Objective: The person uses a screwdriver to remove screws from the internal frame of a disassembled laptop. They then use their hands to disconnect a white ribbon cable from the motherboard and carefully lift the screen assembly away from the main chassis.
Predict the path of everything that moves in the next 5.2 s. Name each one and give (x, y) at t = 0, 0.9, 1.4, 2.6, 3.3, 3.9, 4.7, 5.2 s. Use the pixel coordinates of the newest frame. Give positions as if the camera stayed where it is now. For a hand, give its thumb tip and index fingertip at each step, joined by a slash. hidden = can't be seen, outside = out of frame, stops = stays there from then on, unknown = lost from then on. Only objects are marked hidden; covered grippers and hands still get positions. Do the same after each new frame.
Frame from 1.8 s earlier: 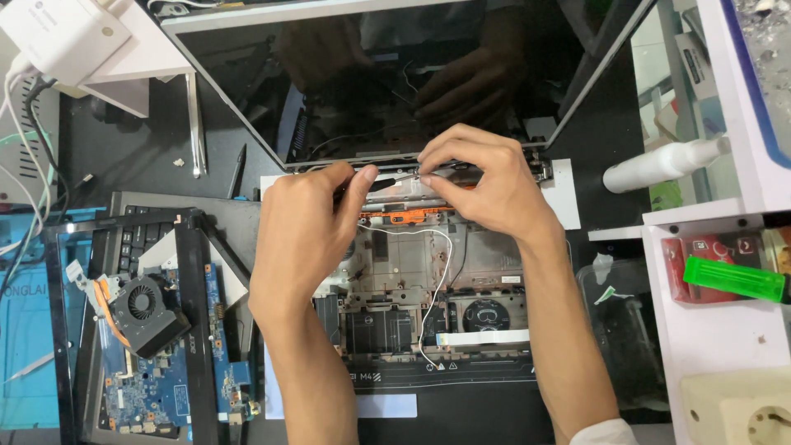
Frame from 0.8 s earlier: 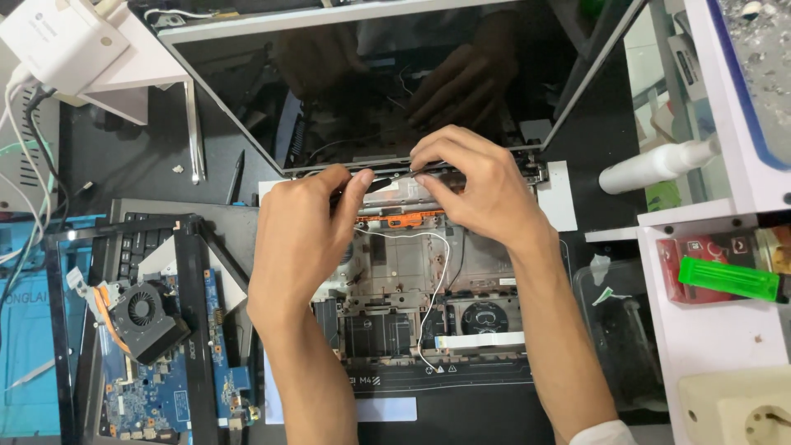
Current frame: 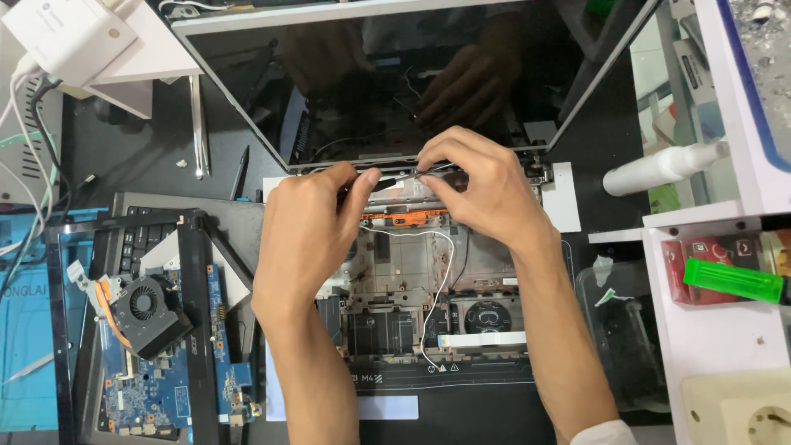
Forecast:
black tweezers: (384, 184) (382, 183) (330, 189) (289, 190) (357, 182) hidden hidden hidden
left hand: (375, 172)/(356, 190) (370, 171)/(353, 188) (359, 175)/(342, 186) (317, 187)/(297, 180) (346, 183)/(330, 173) (541, 153)/(515, 154) (545, 154)/(553, 140) (566, 164)/(595, 137)
right hand: (425, 179)/(429, 165) (428, 179)/(426, 170) (434, 168)/(436, 160) (449, 166)/(450, 153) (692, 107)/(594, 84) (660, 105)/(574, 94) (653, 106)/(562, 93) (635, 112)/(566, 97)

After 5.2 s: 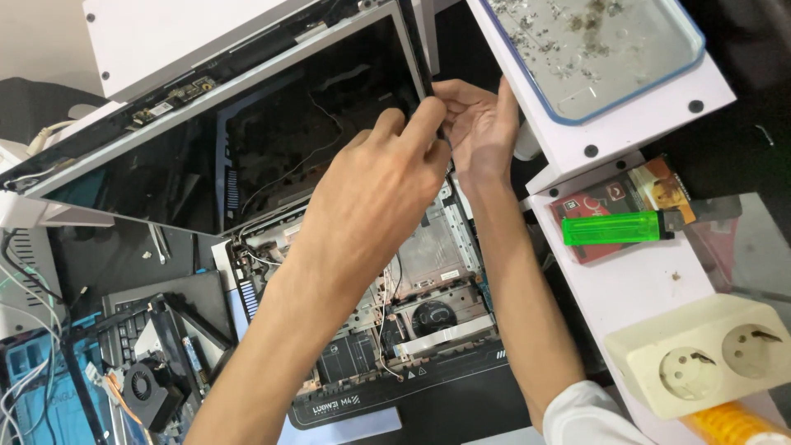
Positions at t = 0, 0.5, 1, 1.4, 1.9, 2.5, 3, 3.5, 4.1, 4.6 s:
black tweezers: hidden hidden hidden hidden hidden hidden hidden (202, 335) (237, 338) hidden
black display cable: (270, 287) (270, 287) (270, 287) (270, 287) (270, 287) (270, 287) (270, 287) (270, 287) (270, 287) (257, 277)
left hand: (404, 178)/(417, 147) (403, 163)/(400, 141) (414, 163)/(418, 128) (411, 171)/(423, 132) (434, 144)/(419, 123) (429, 146)/(432, 114) (360, 189)/(358, 183) (195, 358)/(211, 357) (237, 352)/(239, 364) (226, 287)/(223, 276)
right hand: (515, 80)/(441, 90) (516, 79)/(435, 92) (513, 77)/(436, 99) (518, 77)/(437, 101) (520, 72)/(439, 103) (524, 71)/(446, 94) (530, 69)/(454, 92) (492, 78)/(449, 92) (324, 196)/(328, 193) (302, 286)/(295, 269)

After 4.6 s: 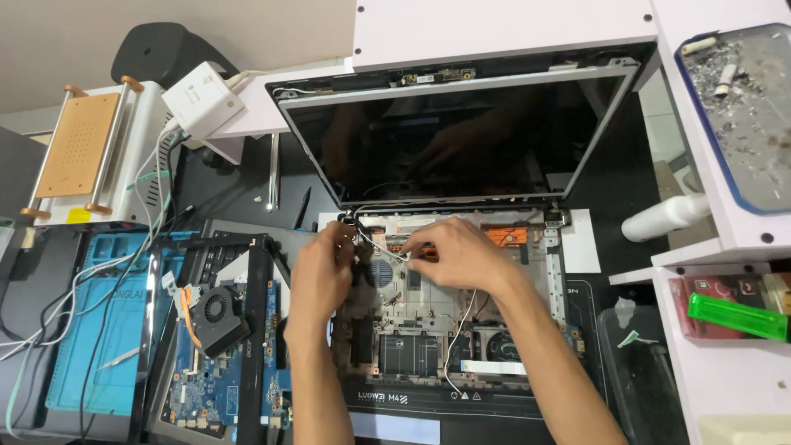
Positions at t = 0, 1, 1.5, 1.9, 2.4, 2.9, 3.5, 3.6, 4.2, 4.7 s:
thin white antenna cable: (471, 300) (367, 314) (368, 313) (331, 325) (421, 309) (399, 313) (391, 312) (388, 311) (399, 317) (403, 320)
black display cable: (357, 247) (367, 235) (358, 224) (342, 224) (319, 224) hidden hidden hidden hidden hidden
left hand: (348, 242)/(347, 232) (359, 243)/(355, 237) (358, 233)/(350, 227) (342, 226)/(342, 214) (334, 225)/(322, 212) (350, 229)/(351, 218) (361, 230)/(353, 228) (360, 231)/(352, 230) (367, 230)/(361, 227) (365, 233)/(359, 230)
right hand: (412, 267)/(408, 251) (403, 275)/(393, 256) (401, 275)/(393, 254) (401, 275)/(393, 255) (399, 276)/(393, 256) (393, 282)/(404, 272) (379, 296)/(392, 293) (384, 295)/(393, 293) (380, 286)/(388, 276) (386, 279)/(395, 272)

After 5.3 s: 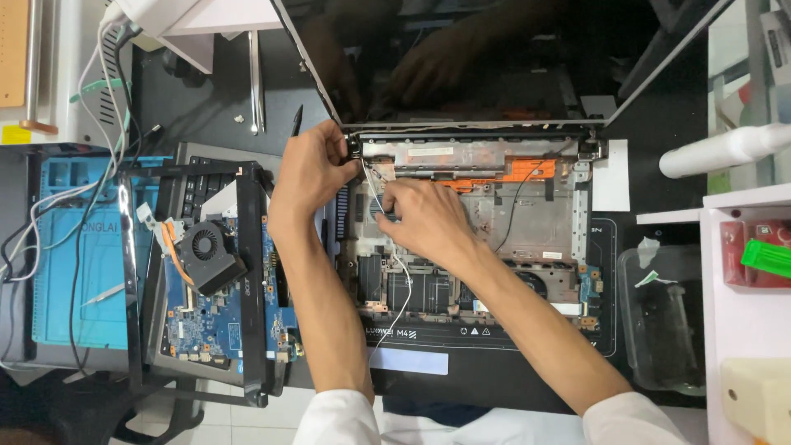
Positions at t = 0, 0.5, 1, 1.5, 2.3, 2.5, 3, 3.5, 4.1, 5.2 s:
thin white antenna cable: (400, 262) (402, 262) (409, 262) (412, 265) (405, 260) (408, 269) (389, 239) (412, 197) (411, 193) (418, 182)
left hand: (357, 167)/(338, 159) (362, 167)/(338, 159) (363, 167)/(346, 157) (364, 169)/(347, 159) (366, 173)/(345, 157) (364, 171)/(345, 153) (362, 170)/(343, 148) (363, 170)/(340, 150) (366, 173)/(340, 152) (370, 162)/(339, 141)
right hand: (381, 220)/(394, 209) (381, 221)/(394, 211) (384, 217)/(396, 210) (386, 216)/(397, 211) (385, 213)/(393, 200) (388, 220)/(402, 208) (383, 227)/(400, 216) (404, 200)/(408, 203) (402, 190)/(401, 192) (412, 181)/(411, 182)

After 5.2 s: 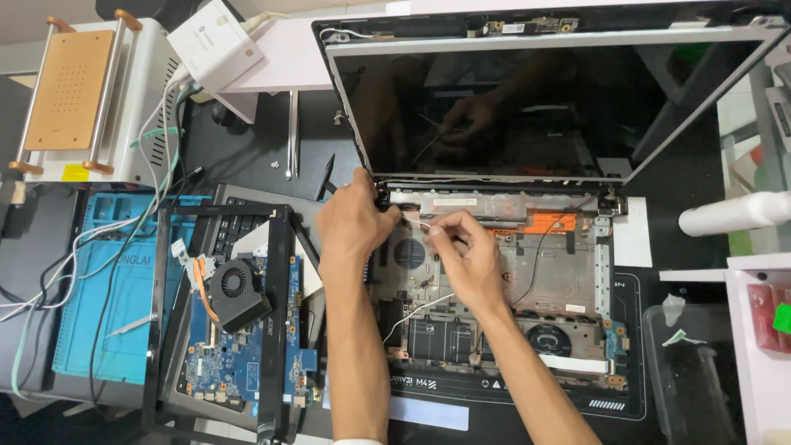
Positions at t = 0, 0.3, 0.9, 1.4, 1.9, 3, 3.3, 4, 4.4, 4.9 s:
thin white antenna cable: (440, 231) (418, 250) (418, 259) (430, 255) (454, 236) (449, 244) (453, 243) (422, 263) (437, 253) (451, 243)
right hand: (435, 230)/(434, 231) (421, 253)/(424, 255) (418, 261)/(425, 262) (430, 258)/(435, 256) (443, 230)/(448, 231) (437, 234)/(442, 233) (438, 230)/(443, 230) (417, 262)/(421, 258) (427, 248)/(430, 243) (436, 235)/(441, 232)

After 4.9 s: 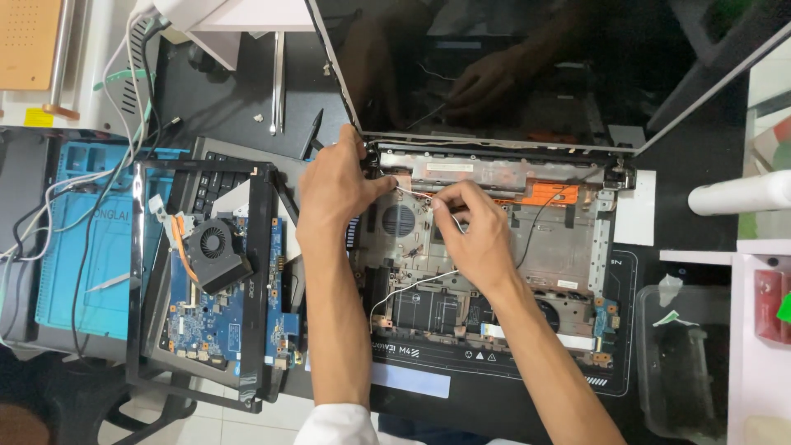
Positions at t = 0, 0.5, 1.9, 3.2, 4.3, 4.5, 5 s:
thin white antenna cable: (450, 213) (419, 234) (417, 234) (419, 239) (439, 243) (442, 245) (452, 240)
left hand: (393, 186)/(354, 151) (395, 182)/(353, 151) (397, 183)/(349, 148) (385, 181)/(354, 152) (352, 179)/(363, 159) (361, 194)/(376, 174) (381, 215)/(394, 195)
right hand: (435, 203)/(440, 201) (411, 234)/(415, 229) (410, 237)/(413, 230) (414, 242)/(417, 239) (437, 242)/(441, 238) (440, 244)/(444, 240) (448, 237)/(456, 234)

